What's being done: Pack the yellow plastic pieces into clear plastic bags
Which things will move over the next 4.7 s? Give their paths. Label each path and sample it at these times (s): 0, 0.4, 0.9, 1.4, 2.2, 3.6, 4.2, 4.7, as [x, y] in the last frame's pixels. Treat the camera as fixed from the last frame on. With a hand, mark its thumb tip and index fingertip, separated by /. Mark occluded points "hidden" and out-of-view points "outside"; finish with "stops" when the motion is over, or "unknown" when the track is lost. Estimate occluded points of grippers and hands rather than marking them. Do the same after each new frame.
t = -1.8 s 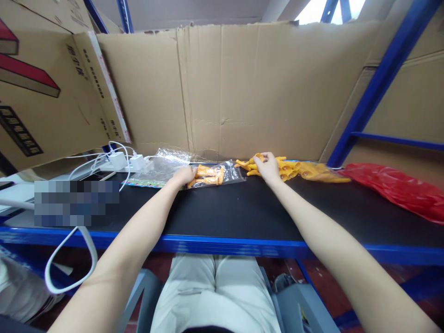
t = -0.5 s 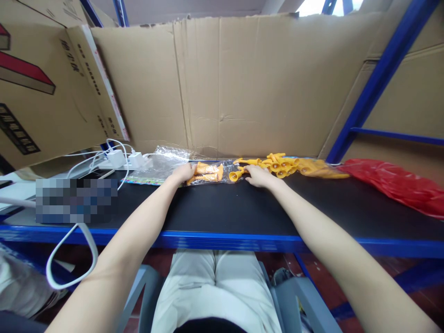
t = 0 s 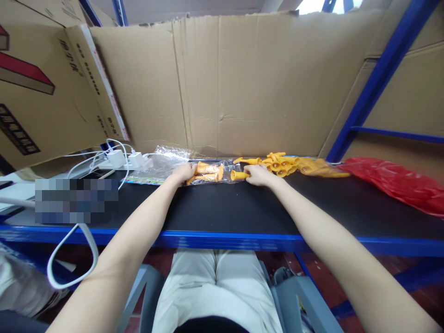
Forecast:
clear plastic bag with colorful header: [212, 172] [212, 172] [215, 173] [217, 175] [219, 176] [217, 178] [218, 177] [216, 182]
yellow plastic piece: [239, 175] [237, 168] [245, 163] [239, 168] [228, 175] hidden hidden hidden
left hand: [197, 164]/[192, 171] [197, 165]/[193, 171] [200, 166]/[196, 171] [202, 166]/[199, 171] [211, 165]/[203, 173] [217, 172]/[215, 173] [209, 165]/[211, 162] [207, 173]/[208, 173]
right hand: [249, 178]/[246, 177] [246, 169]/[243, 167] [253, 168]/[249, 164] [245, 173]/[240, 170] [236, 174]/[229, 169] [231, 176]/[229, 173] [230, 174]/[232, 174] [248, 162]/[248, 166]

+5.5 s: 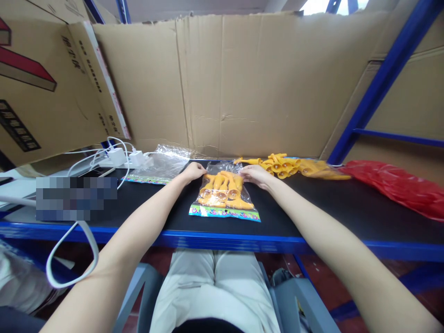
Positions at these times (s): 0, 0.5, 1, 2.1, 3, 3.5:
left hand: [207, 172]/[205, 174] [207, 167]/[207, 168] [209, 173]/[208, 170] [200, 175]/[202, 178] [208, 168]/[210, 173] [212, 165]/[214, 171]
right hand: [239, 173]/[241, 172] [242, 173]/[244, 171] [240, 174]/[243, 172] [245, 176]/[241, 180] [233, 177]/[234, 177] [230, 168]/[224, 177]

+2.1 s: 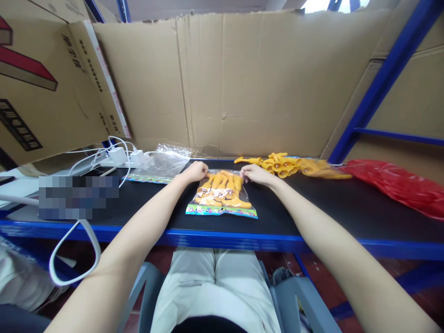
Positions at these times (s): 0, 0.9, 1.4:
left hand: [201, 174]/[203, 177] [209, 167]/[211, 172] [213, 165]/[215, 170]
right hand: [245, 175]/[242, 179] [234, 176]/[235, 176] [231, 167]/[225, 176]

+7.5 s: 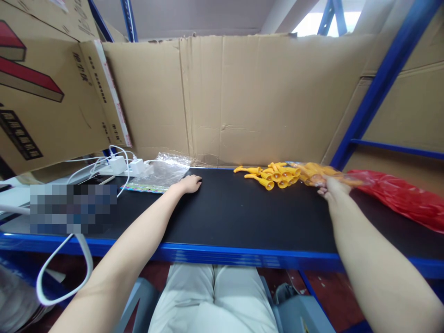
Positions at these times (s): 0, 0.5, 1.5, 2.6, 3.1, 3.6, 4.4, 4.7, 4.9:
clear plastic bag with colorful header: [161, 175] [161, 175] [161, 175] [167, 166] [208, 174] [202, 175] stops
yellow plastic piece: hidden hidden hidden [254, 177] [254, 177] [246, 176] [241, 180] [242, 177] [240, 170]
left hand: [201, 183]/[202, 179] [201, 183]/[202, 179] [197, 182]/[198, 177] [181, 170]/[181, 164] [207, 185]/[215, 184] [200, 185]/[205, 186] [199, 184]/[197, 176] [200, 185]/[196, 177] [198, 187]/[197, 183]

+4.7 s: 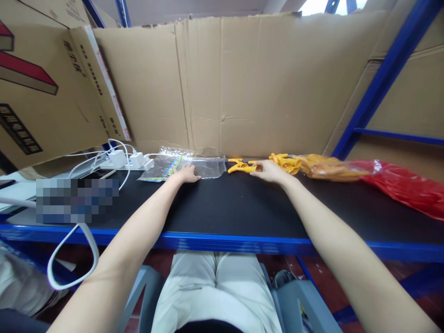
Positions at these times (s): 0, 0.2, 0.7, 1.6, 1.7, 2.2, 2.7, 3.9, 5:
clear plastic bag with colorful header: [198, 167] [199, 169] [200, 170] [186, 174] [187, 173] [199, 169] [201, 169] [210, 174] [219, 172]
yellow plastic piece: [243, 169] [241, 162] [235, 175] [232, 171] [232, 171] [231, 172] [229, 172] [222, 177] [224, 173]
left hand: [201, 177]/[196, 169] [199, 180]/[198, 175] [192, 180]/[198, 178] [225, 177]/[211, 180] [225, 178]/[211, 180] [221, 176]/[219, 177] [224, 177]/[223, 177] [186, 169]/[188, 166] [197, 174]/[201, 168]
right hand: [251, 174]/[252, 170] [249, 168]/[249, 161] [247, 181]/[243, 171] [243, 175]/[240, 167] [243, 176]/[240, 167] [239, 176]/[236, 168] [234, 175]/[231, 167] [232, 185]/[231, 181] [239, 180]/[234, 175]

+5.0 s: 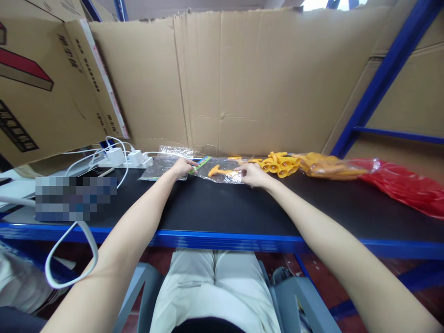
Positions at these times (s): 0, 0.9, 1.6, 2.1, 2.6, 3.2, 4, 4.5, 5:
clear plastic bag with colorful header: [218, 170] [220, 172] [223, 175] [223, 175] [215, 170] [213, 170] [213, 170] [221, 174] [230, 180]
yellow plastic piece: [223, 171] [222, 175] [216, 179] [214, 179] [203, 176] [203, 176] [203, 176] [210, 179] [217, 184]
yellow plastic piece: [237, 159] [237, 159] [237, 159] [237, 159] [242, 163] [244, 166] [239, 171] [232, 171] [228, 174]
left hand: [196, 172]/[200, 166] [199, 173]/[203, 169] [200, 170]/[204, 166] [205, 172]/[207, 165] [193, 175]/[194, 165] [192, 175]/[195, 167] [191, 175]/[194, 168] [204, 173]/[204, 168] [211, 175]/[214, 171]
right hand: [238, 178]/[233, 173] [236, 182]/[233, 179] [233, 182]/[229, 179] [237, 180]/[227, 178] [252, 165]/[247, 158] [248, 164]/[249, 161] [245, 174]/[245, 174] [239, 176]/[235, 175] [233, 182]/[229, 178]

